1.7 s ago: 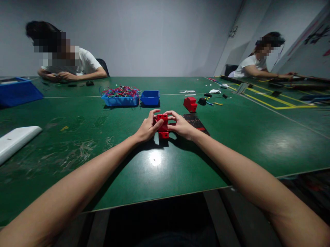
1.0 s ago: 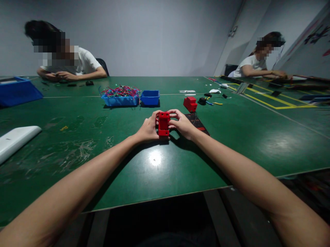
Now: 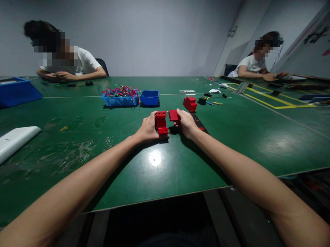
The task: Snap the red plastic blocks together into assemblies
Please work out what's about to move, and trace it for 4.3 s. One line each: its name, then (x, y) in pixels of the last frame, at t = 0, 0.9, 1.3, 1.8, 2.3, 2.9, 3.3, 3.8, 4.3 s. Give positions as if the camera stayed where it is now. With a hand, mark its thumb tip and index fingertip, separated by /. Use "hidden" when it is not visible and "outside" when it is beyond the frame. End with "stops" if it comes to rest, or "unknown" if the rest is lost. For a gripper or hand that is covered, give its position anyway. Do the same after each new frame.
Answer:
red plastic plug-in module: (173, 115) (174, 117) (174, 117) (174, 120) (173, 129) (174, 118) (179, 119) (173, 118) (172, 116)
right hand: (175, 108)/(175, 114) (171, 122)/(174, 115) (171, 121)/(174, 115) (174, 114)/(177, 112) (170, 111)/(171, 117) (173, 113)/(173, 116) (177, 111)/(174, 117) (172, 111)/(173, 113) (171, 110)/(170, 113)

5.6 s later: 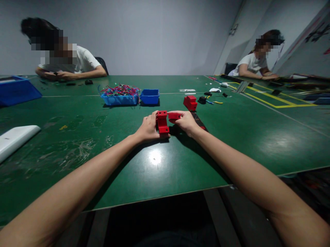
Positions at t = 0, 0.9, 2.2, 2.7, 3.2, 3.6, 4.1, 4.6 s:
red plastic plug-in module: (174, 117) (177, 114) (173, 110) (170, 110) (167, 120) stops
right hand: (169, 121)/(168, 115) (177, 112)/(176, 113) (169, 112)/(172, 108) (168, 119)/(171, 108) (167, 127)/(166, 113) (167, 128)/(169, 116) (169, 129)/(169, 116) (168, 131)/(168, 117)

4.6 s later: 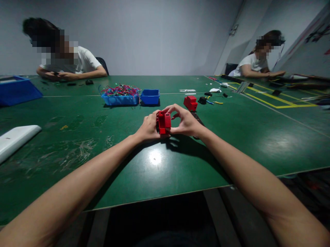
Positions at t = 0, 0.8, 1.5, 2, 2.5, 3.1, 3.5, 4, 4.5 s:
right hand: (168, 131)/(169, 117) (169, 131)/(172, 117) (165, 121)/(161, 113) (166, 140)/(161, 111) (165, 138)/(162, 111) (174, 108)/(168, 113) (174, 106)/(175, 115) (171, 110)/(175, 119) (170, 111)/(173, 119)

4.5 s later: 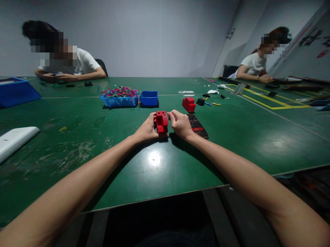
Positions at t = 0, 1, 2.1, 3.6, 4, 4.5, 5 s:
right hand: (168, 113)/(171, 121) (167, 127)/(164, 127) (174, 110)/(171, 112) (167, 119)/(169, 116) (168, 118)/(169, 114) (171, 118)/(172, 112) (171, 115)/(173, 112)

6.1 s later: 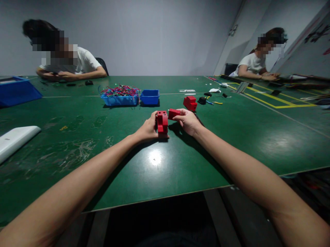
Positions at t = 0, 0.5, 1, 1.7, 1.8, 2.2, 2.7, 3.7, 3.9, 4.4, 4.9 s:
right hand: (172, 119)/(175, 112) (181, 115)/(180, 110) (175, 118)/(177, 111) (172, 114)/(177, 110) (171, 115)/(176, 110) (170, 117)/(175, 109) (177, 100)/(177, 113) (174, 116)/(173, 113) (172, 116)/(175, 117) (174, 117)/(178, 120) (169, 109)/(181, 117)

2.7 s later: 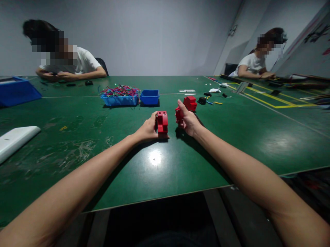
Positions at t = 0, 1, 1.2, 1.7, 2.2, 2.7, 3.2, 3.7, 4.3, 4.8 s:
red plastic plug-in module: (179, 115) (174, 114) (174, 114) (177, 117) (175, 117) (177, 116) (169, 124) (168, 122) (165, 118) (164, 117)
right hand: (177, 100)/(177, 113) (174, 116)/(173, 113) (172, 116)/(175, 117) (173, 117)/(177, 120) (169, 109)/(180, 117) (172, 108)/(179, 113) (155, 136)/(164, 115) (155, 130)/(164, 116) (158, 130)/(161, 113) (160, 127)/(161, 113)

